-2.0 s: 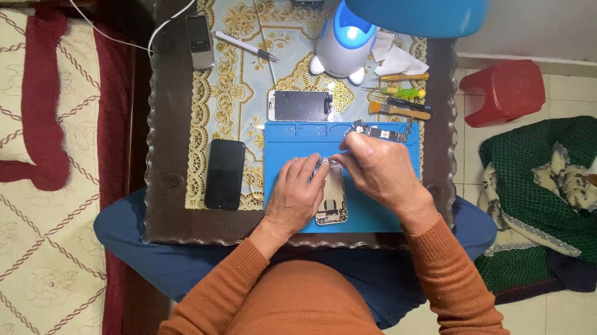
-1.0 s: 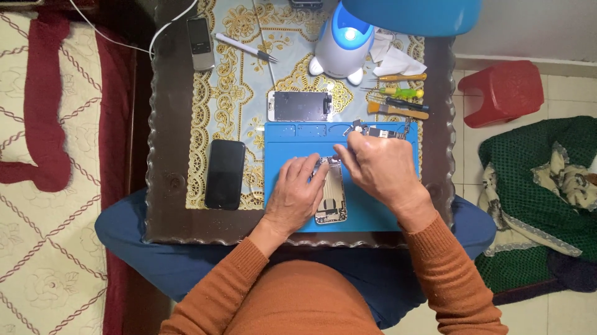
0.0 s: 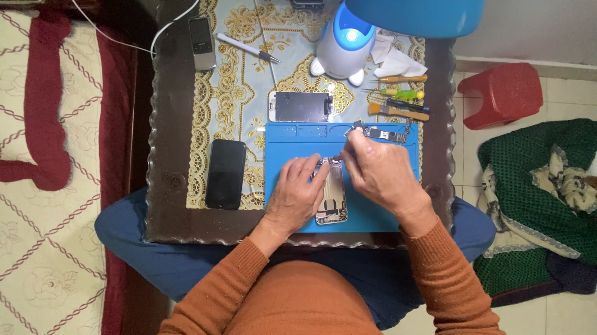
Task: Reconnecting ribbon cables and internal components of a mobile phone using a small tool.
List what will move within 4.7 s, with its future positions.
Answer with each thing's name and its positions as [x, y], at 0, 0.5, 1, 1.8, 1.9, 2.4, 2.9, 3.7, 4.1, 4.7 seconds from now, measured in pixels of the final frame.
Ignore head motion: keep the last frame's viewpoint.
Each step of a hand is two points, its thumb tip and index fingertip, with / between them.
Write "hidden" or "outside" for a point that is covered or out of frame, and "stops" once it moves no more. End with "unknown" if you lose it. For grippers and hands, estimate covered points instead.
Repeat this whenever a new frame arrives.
small precision screwdriver: [345, 153] [346, 153] [348, 154] [346, 151] [343, 150] [339, 147] [343, 149] [374, 168] [370, 167] [368, 167]
left hand: [323, 182]/[327, 165] [323, 183]/[327, 166] [324, 182]/[328, 166] [324, 182]/[327, 166] [324, 182]/[327, 166] [323, 182]/[328, 166] [324, 182]/[327, 166] [330, 214]/[321, 185] [332, 214]/[323, 201] [322, 209]/[323, 201]
right hand: [343, 152]/[351, 154] [346, 153]/[355, 154] [347, 159]/[352, 152] [345, 150]/[351, 154] [341, 148]/[350, 147] [331, 147]/[343, 143] [339, 145]/[349, 145] [377, 171]/[373, 165] [373, 171]/[370, 166] [370, 171]/[367, 165]

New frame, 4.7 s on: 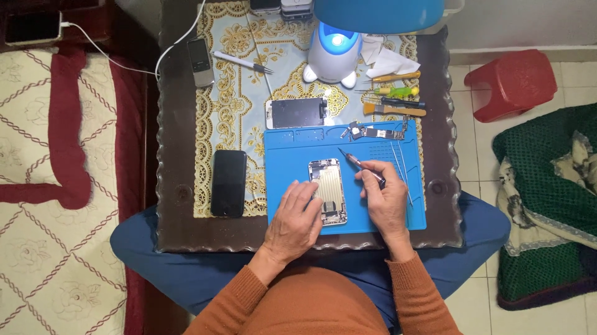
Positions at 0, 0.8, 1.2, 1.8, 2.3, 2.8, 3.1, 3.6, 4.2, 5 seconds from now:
small precision screwdriver: [363, 167] [362, 166] [362, 166] [362, 167] [359, 165] [359, 167] [354, 163] [352, 163] [355, 140] [359, 141]
right hand: [365, 170]/[362, 165] [365, 170]/[362, 165] [365, 169]/[361, 164] [366, 171]/[361, 165] [363, 169]/[359, 162] [357, 166]/[360, 166] [348, 162]/[353, 164] [346, 161]/[350, 164] [354, 140]/[355, 139] [363, 138]/[362, 138]

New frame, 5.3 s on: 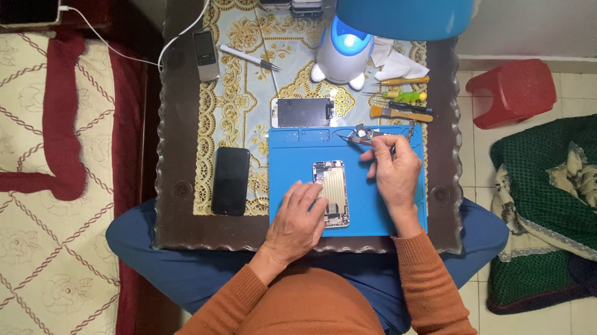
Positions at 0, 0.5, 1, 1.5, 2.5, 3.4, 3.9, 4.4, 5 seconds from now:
small precision screwdriver: [368, 143] [365, 146] [363, 148] [365, 148] [364, 144] [372, 162] [374, 171] [359, 167] [352, 166]
left hand: [323, 211]/[325, 201] [324, 211]/[326, 203] [320, 179]/[325, 171] [336, 153]/[332, 135] [320, 147]/[322, 140] [313, 150]/[322, 141] [321, 187]/[323, 171] stops
right hand: [376, 138]/[374, 142] [368, 144]/[366, 144] [368, 149]/[365, 146] [367, 149]/[366, 146] [364, 146]/[359, 142] [374, 165]/[369, 160] [374, 170]/[375, 169] [355, 166]/[356, 167] [347, 167]/[351, 166]

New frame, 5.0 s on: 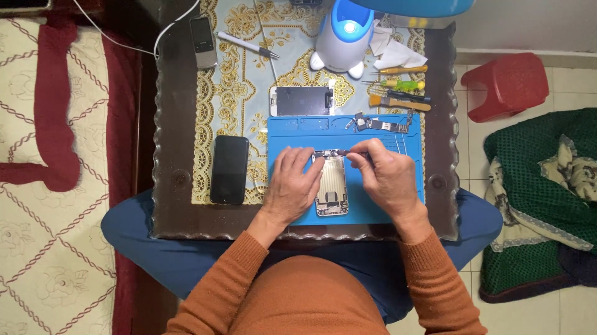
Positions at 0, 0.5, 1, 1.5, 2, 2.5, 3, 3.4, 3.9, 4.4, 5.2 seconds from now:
small precision screwdriver: [354, 153] [345, 146] [341, 147] [337, 147] [341, 146] [342, 147] [343, 147] [345, 147] [347, 148] [349, 147] [352, 147]
right hand: [349, 154]/[352, 153] [340, 142]/[356, 146] [343, 147]/[346, 151] [337, 142]/[340, 141] [338, 146]/[333, 130] [342, 142]/[336, 131] [346, 144]/[337, 132] [346, 147]/[339, 133] [345, 149]/[338, 134] [351, 144]/[344, 135] [354, 144]/[348, 133]

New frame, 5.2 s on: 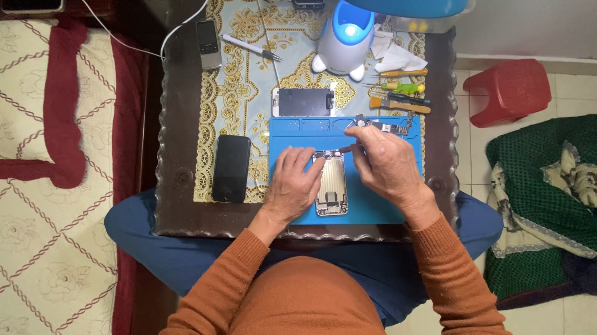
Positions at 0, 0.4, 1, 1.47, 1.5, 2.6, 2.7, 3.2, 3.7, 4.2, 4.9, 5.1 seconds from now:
small precision screwdriver: [352, 147] [361, 143] [366, 133] [367, 134] [368, 133] [379, 140] [380, 140] [368, 132] [362, 130] [365, 130] [358, 152] [358, 153]
left hand: [320, 172]/[322, 161] [319, 173]/[322, 161] [327, 152]/[327, 141] [334, 147]/[332, 132] [334, 147]/[332, 132] [331, 152]/[331, 138] [323, 163]/[324, 149] [319, 171]/[319, 156] [319, 171]/[319, 155] [319, 170]/[318, 156] [315, 144]/[321, 146] [314, 145]/[321, 151]
right hand: [354, 144]/[348, 134] [366, 138]/[360, 127] [369, 133]/[370, 126] [368, 134]/[368, 130] [368, 134]/[368, 130] [380, 141]/[379, 138] [381, 141]/[380, 136] [368, 133]/[366, 132] [361, 131]/[360, 129] [369, 129]/[366, 127] [366, 149]/[363, 148] [364, 150]/[361, 149]

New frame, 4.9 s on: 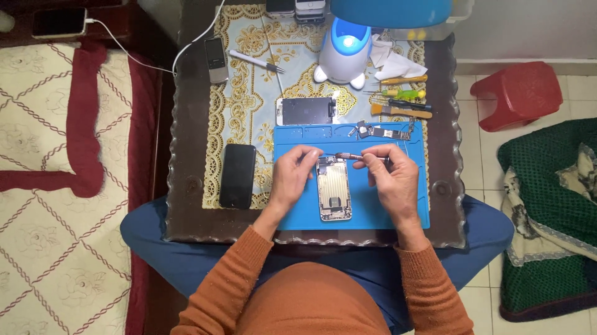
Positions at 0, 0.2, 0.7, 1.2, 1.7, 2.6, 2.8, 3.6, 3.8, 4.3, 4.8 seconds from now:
small precision screwdriver: [358, 157] [359, 158] [355, 158] [352, 157] [349, 158] [373, 145] [367, 140] [366, 142] [361, 147] [352, 152] [354, 155]
left hand: [317, 150]/[323, 152] [316, 152]/[324, 157] [315, 151]/[322, 156] [309, 149]/[315, 153] [304, 146]/[309, 151] [316, 141]/[320, 148] [315, 146]/[313, 152] [311, 144]/[311, 145] [312, 141]/[314, 140] [313, 145]/[320, 151] [310, 150]/[312, 150]
right hand: [366, 154]/[363, 153] [364, 155]/[361, 154] [360, 155]/[357, 154] [357, 155]/[354, 154] [355, 156]/[352, 155] [375, 146]/[374, 143] [367, 140]/[366, 137] [372, 141]/[368, 139] [369, 144]/[365, 142] [360, 148]/[357, 147] [360, 152]/[358, 151]

